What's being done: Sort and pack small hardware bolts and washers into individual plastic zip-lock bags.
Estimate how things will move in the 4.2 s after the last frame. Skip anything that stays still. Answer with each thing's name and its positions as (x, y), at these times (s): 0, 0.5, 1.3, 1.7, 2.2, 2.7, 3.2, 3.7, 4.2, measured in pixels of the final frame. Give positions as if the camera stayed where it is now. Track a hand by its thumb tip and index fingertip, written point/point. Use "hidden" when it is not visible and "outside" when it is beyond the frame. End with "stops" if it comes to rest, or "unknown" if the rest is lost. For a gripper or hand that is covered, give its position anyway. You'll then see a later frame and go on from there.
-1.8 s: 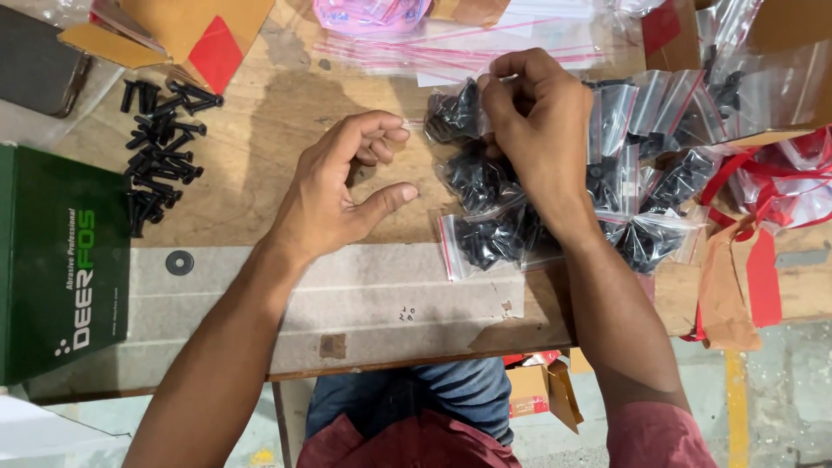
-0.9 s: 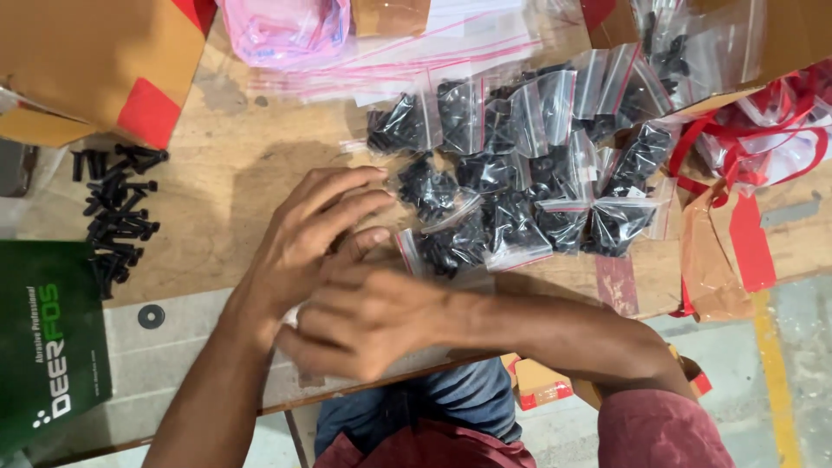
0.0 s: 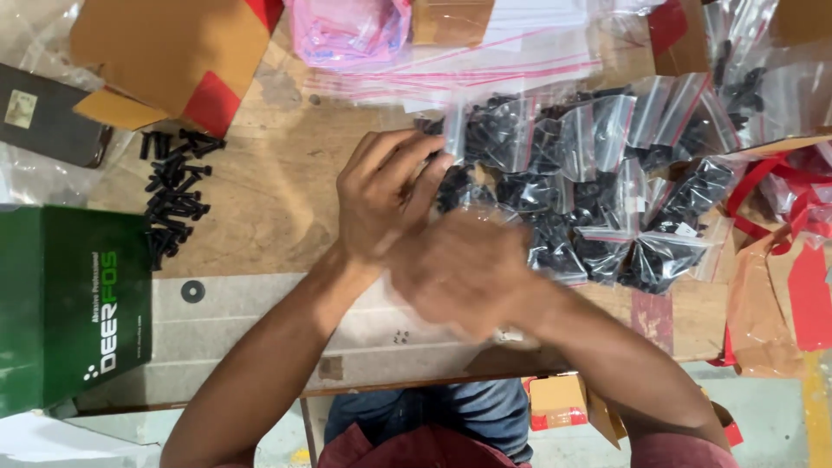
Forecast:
zip-lock bag of black bolts: (439, 133) (439, 133) (439, 133) (439, 126) (390, 116) (406, 135) (414, 136) (410, 136) (404, 132)
zip-lock bag of black bolts: (501, 133) (501, 133) (501, 133) (501, 133) (438, 132) (445, 143) (491, 125) (491, 125) (457, 118)
zip-lock bag of black bolts: (556, 140) (556, 140) (556, 140) (556, 140) (548, 140) (540, 139) (532, 139) hidden hidden
left hand: (451, 161)/(440, 134) (470, 174)/(480, 148) (487, 195)/(488, 152) (477, 163)/(465, 131) (382, 128)/(377, 104) (423, 151)/(402, 104) (386, 114)/(387, 102) (383, 114)/(379, 97) (382, 112)/(375, 94)
right hand: (416, 271)/(411, 275) (522, 109)/(517, 71) (579, 135)/(607, 106) (547, 109)/(579, 76) (455, 115)/(454, 76) (436, 113)/(441, 63) (533, 145)/(568, 120) (516, 88)/(503, 60) (500, 93)/(476, 96)

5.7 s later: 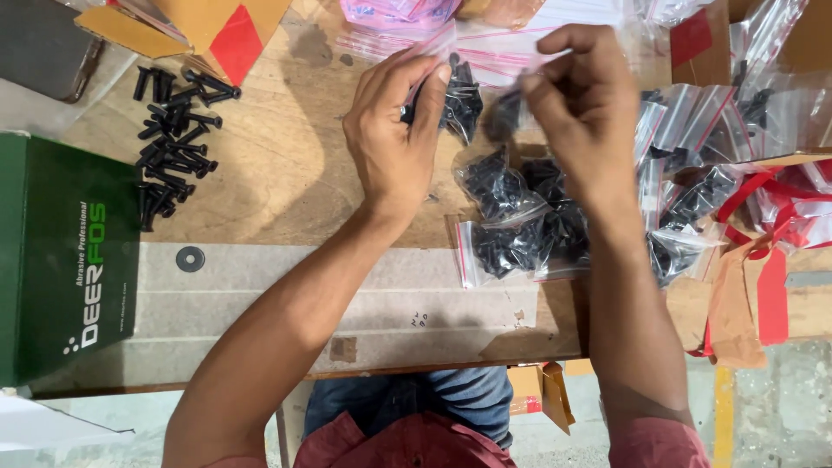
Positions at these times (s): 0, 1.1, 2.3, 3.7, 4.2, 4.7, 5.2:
zip-lock bag of black bolts: (419, 101) (440, 89) (458, 88) stops
zip-lock bag of black bolts: (459, 101) (497, 105) (523, 112) stops
zip-lock bag of black bolts: (507, 110) (458, 105) hidden hidden hidden hidden hidden
zip-lock bag of black bolts: hidden (606, 124) hidden (559, 95) stops
zip-lock bag of black bolts: (675, 125) (675, 125) (675, 125) (648, 91) (594, 105) stops
zip-lock bag of black bolts: (707, 125) (707, 125) (707, 125) (707, 125) (707, 125) (679, 90) (630, 104)
left hand: (445, 80)/(438, 65) (491, 107)/(471, 105) (501, 131)/(502, 121) (518, 145)/(494, 114) (519, 149)/(500, 115) stops
right hand: (528, 79)/(546, 55) (626, 123)/(652, 89) (657, 106)/(683, 93) (673, 77)/(686, 31) (737, 96)/(778, 75) (720, 91)/(726, 90) (765, 108)/(754, 108)

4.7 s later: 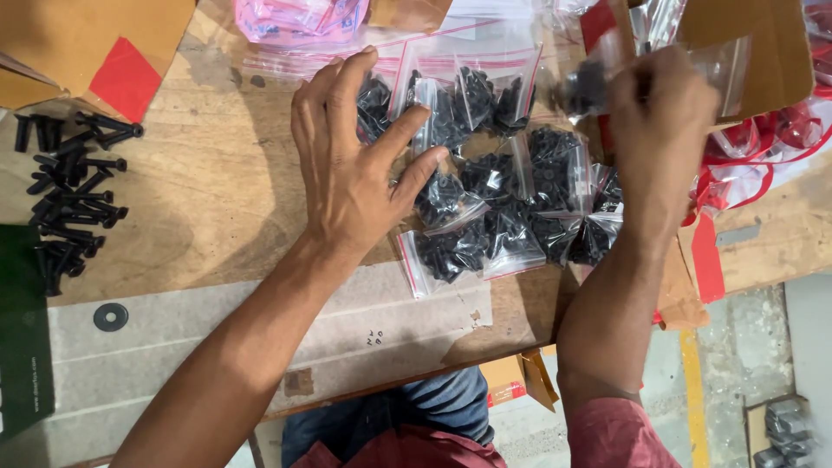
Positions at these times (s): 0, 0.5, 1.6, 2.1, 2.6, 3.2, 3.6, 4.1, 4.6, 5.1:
zip-lock bag of black bolts: (373, 101) (376, 106) (375, 102) (379, 104) (382, 102) (385, 101) (380, 102) (329, 114) (293, 114) (288, 118)
zip-lock bag of black bolts: hidden hidden hidden hidden hidden hidden hidden (330, 159) (293, 182) (266, 202)
zip-lock bag of black bolts: (588, 85) (522, 117) stops
zip-lock bag of black bolts: (494, 175) (494, 175) (491, 169) (578, 101) (542, 125) stops
zip-lock bag of black bolts: (559, 172) (559, 172) (559, 172) (559, 172) (549, 186) (682, 95) (608, 87) (576, 110) stops
zip-lock bag of black bolts: (442, 199) (442, 199) (442, 199) (442, 199) (442, 199) (442, 199) (442, 199) (442, 199) (408, 193) (411, 195)
left hand: (444, 155)/(418, 124) (444, 159)/(420, 129) (436, 156)/(416, 126) (438, 157)/(420, 128) (440, 156)/(423, 126) (443, 155)/(427, 124) (441, 155)/(424, 122) (379, 137)/(329, 64) (307, 119)/(282, 56) (305, 123)/(281, 54)
right hand: (628, 79)/(633, 77) (668, 94)/(659, 94) (542, 159)/(548, 154) (632, 74)/(628, 83) (578, 177)/(594, 172) (724, 73)/(729, 85) (641, 62)/(648, 64) (632, 96)/(634, 97) (411, 211)/(436, 165) (423, 229)/(422, 185)

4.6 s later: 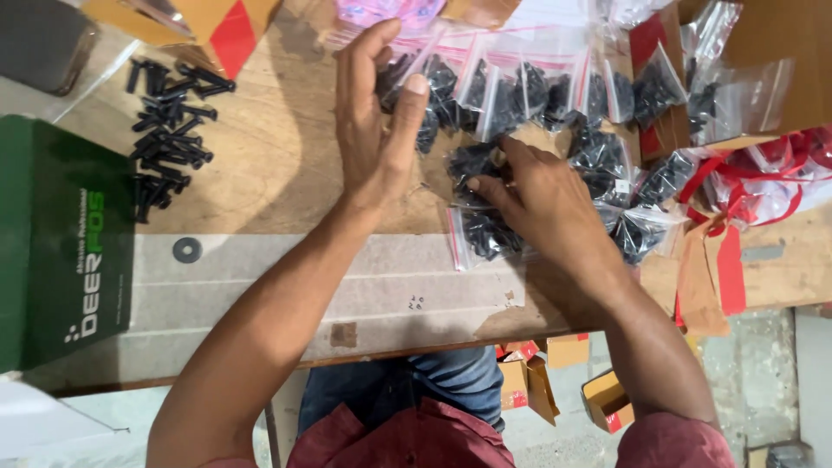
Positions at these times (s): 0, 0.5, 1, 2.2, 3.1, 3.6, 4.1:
zip-lock bag of black bolts: (394, 78) (395, 79) (420, 74) (382, 80) stops
zip-lock bag of black bolts: (429, 110) (414, 122) (415, 108) stops
zip-lock bag of black bolts: (473, 169) (472, 173) (582, 156) (469, 187) (429, 180) (424, 178) (448, 182)
zip-lock bag of black bolts: (484, 237) (484, 237) (484, 237) (484, 237) (467, 239) (472, 215) (459, 181)
left hand: (409, 82)/(390, 28) (409, 84)/(388, 27) (392, 75)/(397, 25) (391, 117)/(365, 66) (438, 199)/(423, 125) (433, 200)/(425, 122) (471, 211)/(468, 130)
right hand: (475, 185)/(502, 146) (482, 204)/(485, 165) (592, 188)/(586, 147) (483, 191)/(497, 198) (476, 270)/(463, 206) (486, 223)/(479, 199) (491, 193)/(480, 161)

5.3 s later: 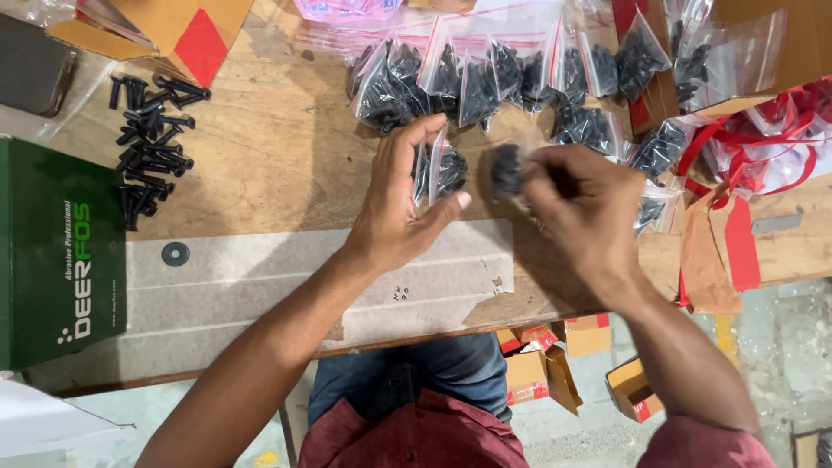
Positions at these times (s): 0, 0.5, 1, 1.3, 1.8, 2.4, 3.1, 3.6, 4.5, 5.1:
zip-lock bag of black bolts: (424, 169) (456, 187) (457, 185) (460, 161) (466, 162) (469, 159) (472, 168) (475, 168) (460, 172) (460, 169)
zip-lock bag of black bolts: (446, 169) (470, 183) (469, 181) (467, 189) (475, 180) (480, 165) (485, 170) (486, 168) hidden hidden
zip-lock bag of black bolts: (511, 169) (486, 176) (483, 174) (486, 171) (490, 166) hidden hidden hidden (495, 185) (498, 183)
zip-lock bag of black bolts: hidden (574, 204) (534, 189) (493, 196) (508, 193) (497, 197) (512, 203) (514, 203) (529, 209) (530, 209)
zip-lock bag of black bolts: (654, 208) (654, 208) (654, 208) (654, 208) (627, 205) (528, 210) (533, 207) (531, 209) (553, 212) (557, 211)
zip-lock bag of black bolts: (584, 129) (584, 129) (584, 129) (584, 129) (584, 129) (584, 129) (584, 129) (641, 180) hidden hidden
zip-lock bag of bolts with white label: hidden hidden hidden (644, 152) (644, 152) (644, 152) hidden hidden (638, 175) (657, 193)
left hand: (462, 192)/(438, 115) (480, 199)/(489, 157) (488, 202)/(486, 152) (509, 229)/(493, 160) (514, 218)/(499, 185) (522, 237)/(487, 183) (513, 211)/(502, 186) (514, 214)/(499, 190) (540, 228)/(524, 195) (539, 226)/(525, 189)
right hand: (531, 171)/(530, 159) (553, 203)/(551, 177) (571, 191)/(558, 179) (497, 208)/(482, 203) (653, 199)/(657, 176) (529, 212)/(513, 194) (607, 147)/(612, 126) (676, 150)/(687, 139) (644, 199)/(660, 157) (687, 214)/(705, 174)

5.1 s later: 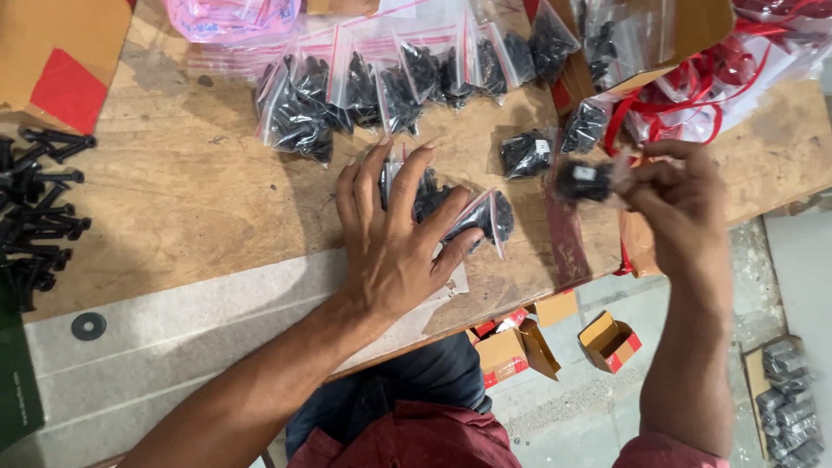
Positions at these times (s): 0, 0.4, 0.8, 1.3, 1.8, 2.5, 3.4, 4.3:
zip-lock bag of black bolts: (390, 182) (398, 186) (358, 199) (358, 199) (358, 199) (358, 199) (358, 199) hidden
zip-lock bag of black bolts: hidden hidden (398, 177) (398, 178) (401, 179) (399, 183) (403, 182) (420, 154)
zip-lock bag of black bolts: (430, 195) (446, 204) (433, 199) (433, 199) (437, 201) (433, 202) (424, 193) (450, 163)
zip-lock bag of bolts with white label: (588, 181) (515, 222) (518, 219) (518, 219) (518, 219) (518, 219) (518, 219) (500, 166)
zip-lock bag of bolts with white label: (526, 153) (526, 153) (526, 153) (524, 150) (561, 202) (549, 218) (549, 218) hidden
zip-lock bag of black bolts: (585, 126) (585, 126) (585, 126) (585, 126) (585, 126) (587, 129) (571, 201) (540, 135)
left hand: (478, 232)/(460, 196) (481, 241)/(474, 198) (493, 281)/(502, 218) (489, 279)/(499, 219) (487, 285)/(502, 225) (484, 279)/(499, 222) (437, 273)/(423, 196) (490, 244)/(431, 155)
right hand: (618, 195)/(630, 154) (536, 228)/(531, 212) (570, 171)/(568, 156) (545, 182)/(551, 152) (582, 201)/(586, 167) (572, 123)/(614, 106) (502, 284)/(581, 179) (484, 199)/(512, 135)

